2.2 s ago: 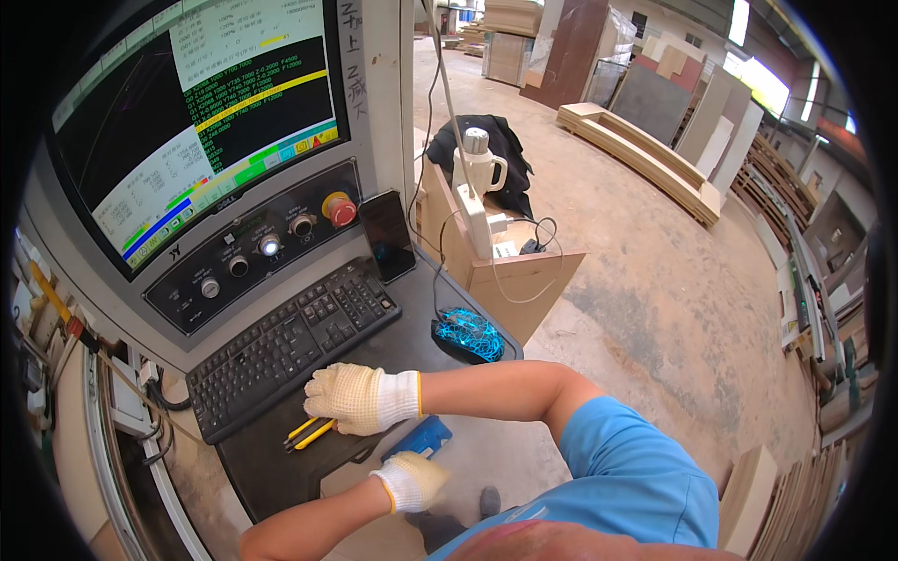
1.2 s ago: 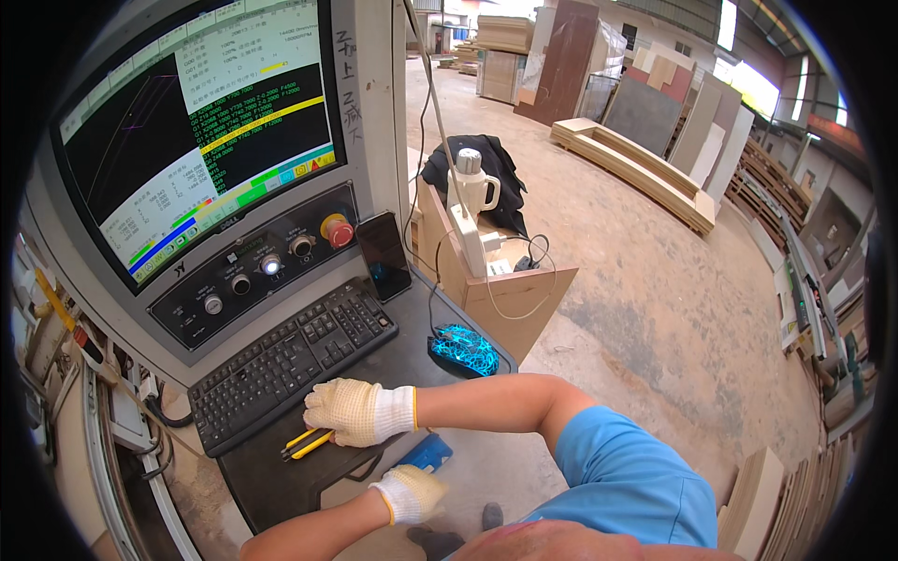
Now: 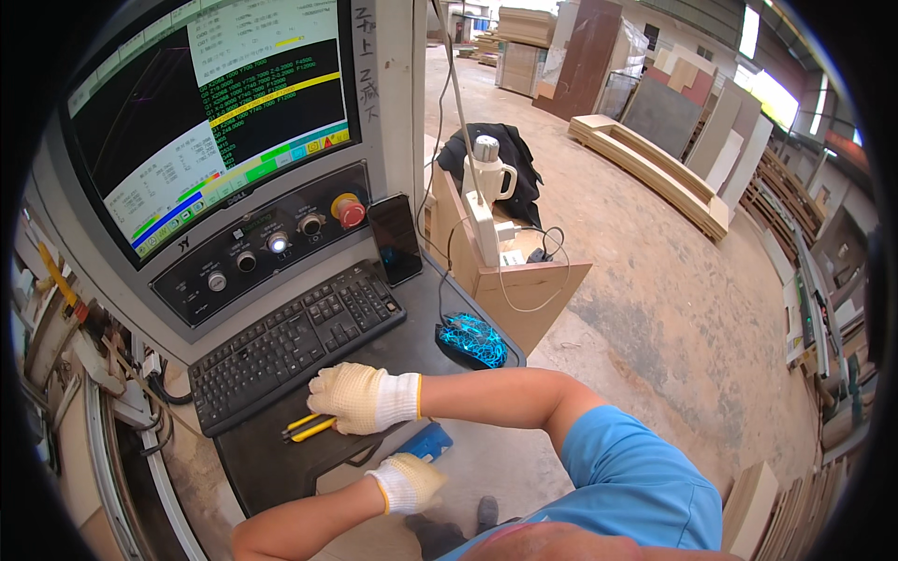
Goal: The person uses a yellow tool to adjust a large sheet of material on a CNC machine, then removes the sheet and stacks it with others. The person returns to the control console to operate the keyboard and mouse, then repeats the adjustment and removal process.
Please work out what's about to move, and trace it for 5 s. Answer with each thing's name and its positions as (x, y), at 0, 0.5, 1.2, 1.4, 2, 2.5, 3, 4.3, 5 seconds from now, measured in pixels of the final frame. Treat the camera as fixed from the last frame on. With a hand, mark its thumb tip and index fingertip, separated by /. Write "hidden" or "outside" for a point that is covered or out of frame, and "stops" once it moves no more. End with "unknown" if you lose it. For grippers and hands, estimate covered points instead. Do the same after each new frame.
left hand: (438, 503)/(427, 487) (437, 503)/(427, 486) (441, 488)/(434, 478) (448, 491)/(438, 477) (443, 488)/(436, 478) (444, 486)/(436, 477) (437, 500)/(428, 488) (434, 500)/(428, 482) (431, 490)/(429, 474)
right hand: (340, 424)/(325, 408) (339, 423)/(326, 407) (350, 414)/(334, 397) (351, 414)/(335, 395) (346, 413)/(332, 397) (345, 411)/(331, 396) (343, 423)/(334, 405) (336, 425)/(323, 405) (358, 395)/(349, 383)

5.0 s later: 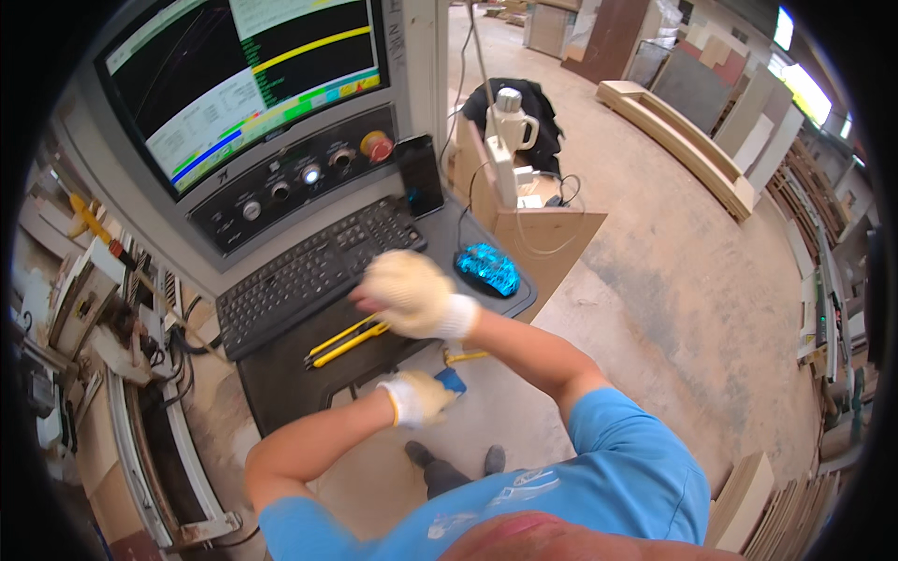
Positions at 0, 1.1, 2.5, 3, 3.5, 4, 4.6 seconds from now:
yellow air blow gun with hose: (93, 223) (93, 223) (84, 260) (255, 415) (235, 397) (200, 309) (206, 222)
left hand: (441, 420)/(440, 404) (466, 397)/(457, 391) (240, 542)/(246, 542) (198, 503)/(206, 514) (189, 438)/(194, 443) (159, 367)/(161, 370) (150, 349)/(152, 356)
right hand: (378, 311)/(370, 300) (483, 483)/(476, 471) (130, 263)/(130, 254) (258, 424)/(266, 426) (233, 406)/(237, 410) (204, 320)/(205, 321) (209, 235)/(210, 237)

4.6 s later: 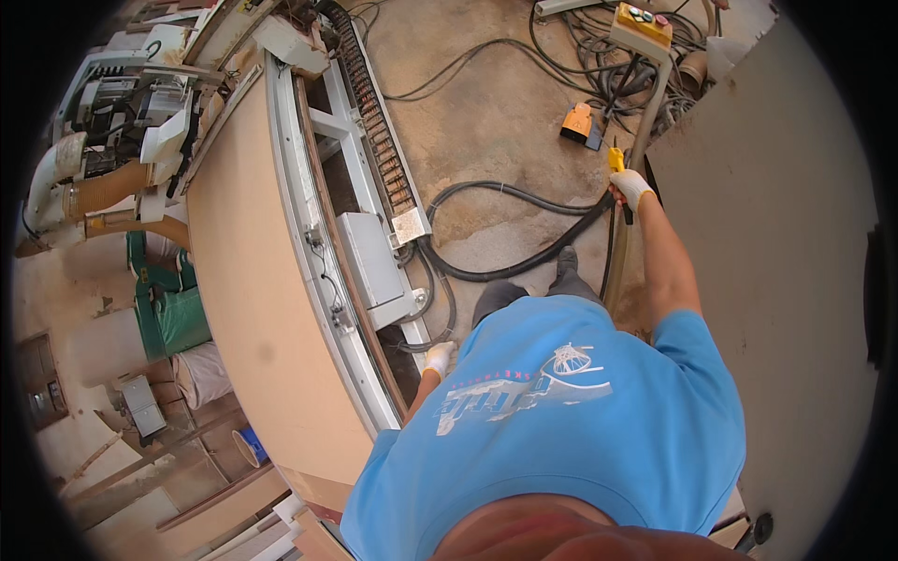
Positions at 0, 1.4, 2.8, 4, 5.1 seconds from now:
yellow air blow gun with hose: (616, 163) outside outside outside outside
left hand: (455, 343)/(457, 349) (375, 85)/(377, 93) outside (345, 15)/(348, 16) outside
right hand: (607, 180)/(610, 186) outside outside outside outside

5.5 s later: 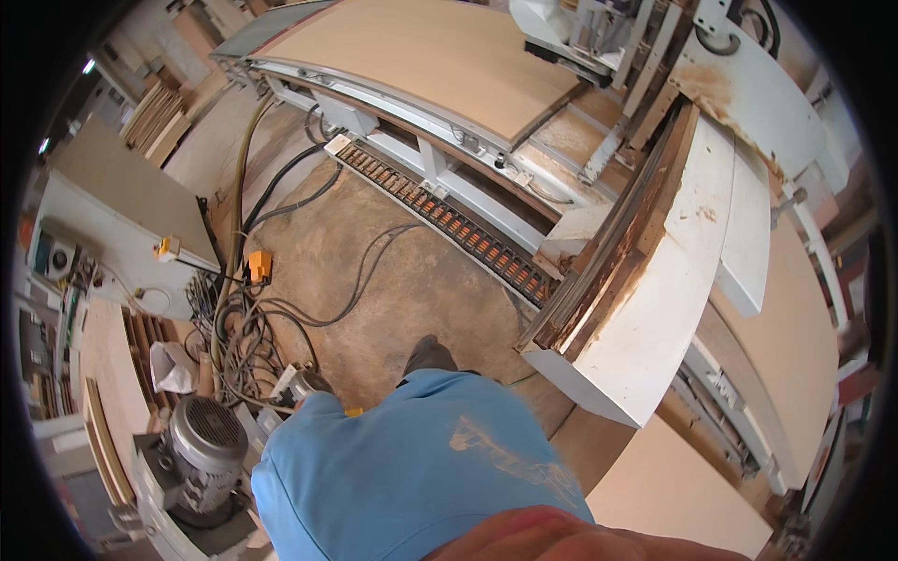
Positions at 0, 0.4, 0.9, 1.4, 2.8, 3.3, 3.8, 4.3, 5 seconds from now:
yellow air blow gun with hose: (354, 412) (371, 279) (359, 314) (465, 250) (430, 404) (424, 377) (332, 283) (449, 192) (353, 140)
left hand: (338, 394)/(334, 394) (376, 326)/(376, 327) (427, 352)/(424, 343) (500, 301)/(491, 273) (432, 410)/(422, 403) (429, 387)/(419, 378) (343, 276)/(347, 281) (271, 334)/(273, 337) (200, 259)/(192, 262)
right hand: (571, 438)/(571, 438) (535, 415)/(535, 421) (513, 482)/(514, 482) (616, 465)/(610, 465) (499, 407)/(495, 401) (557, 376)/(541, 374) (340, 312)/(349, 289) (438, 189)/(438, 195) (350, 141)/(350, 148)

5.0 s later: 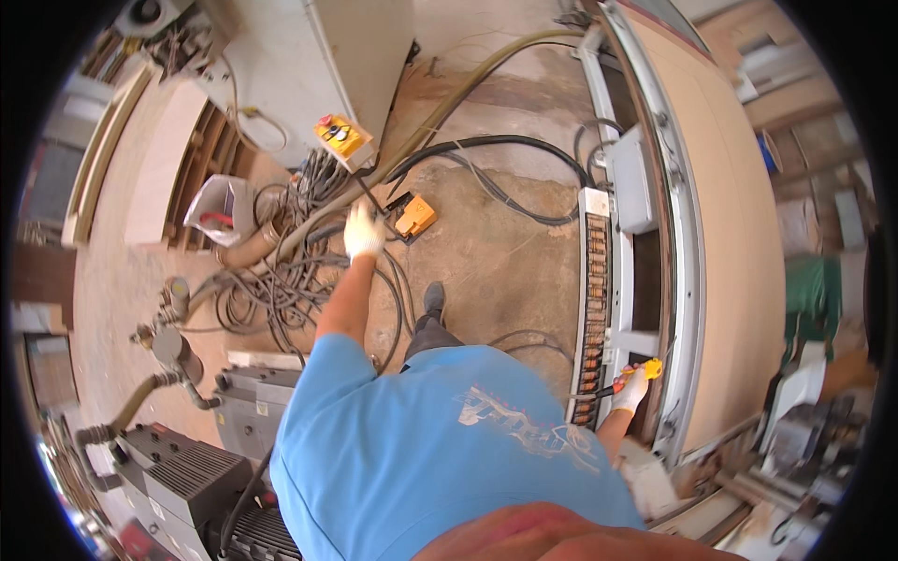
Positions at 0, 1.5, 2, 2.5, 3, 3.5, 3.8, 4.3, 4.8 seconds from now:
yellow air blow gun with hose: (645, 370) (583, 406) (541, 523) (613, 523) (650, 475) (661, 462) (656, 471) (649, 479) (656, 472)
left hand: (378, 218)/(363, 205) (494, 248)/(494, 239) (460, 203)/(463, 196) (484, 323)/(482, 314) (448, 404)/(445, 394) (526, 549)/(521, 532) (620, 516)/(626, 499) (629, 516)/(631, 501) (644, 491)/(648, 482)
right hand: (643, 366)/(636, 366) (587, 397)/(585, 392) (550, 517)/(548, 511) (618, 516)/(615, 511) (651, 471)/(647, 468) (660, 459)/(660, 457) (658, 467)/(656, 466) (655, 471)/(649, 470) (659, 464)/(656, 463)

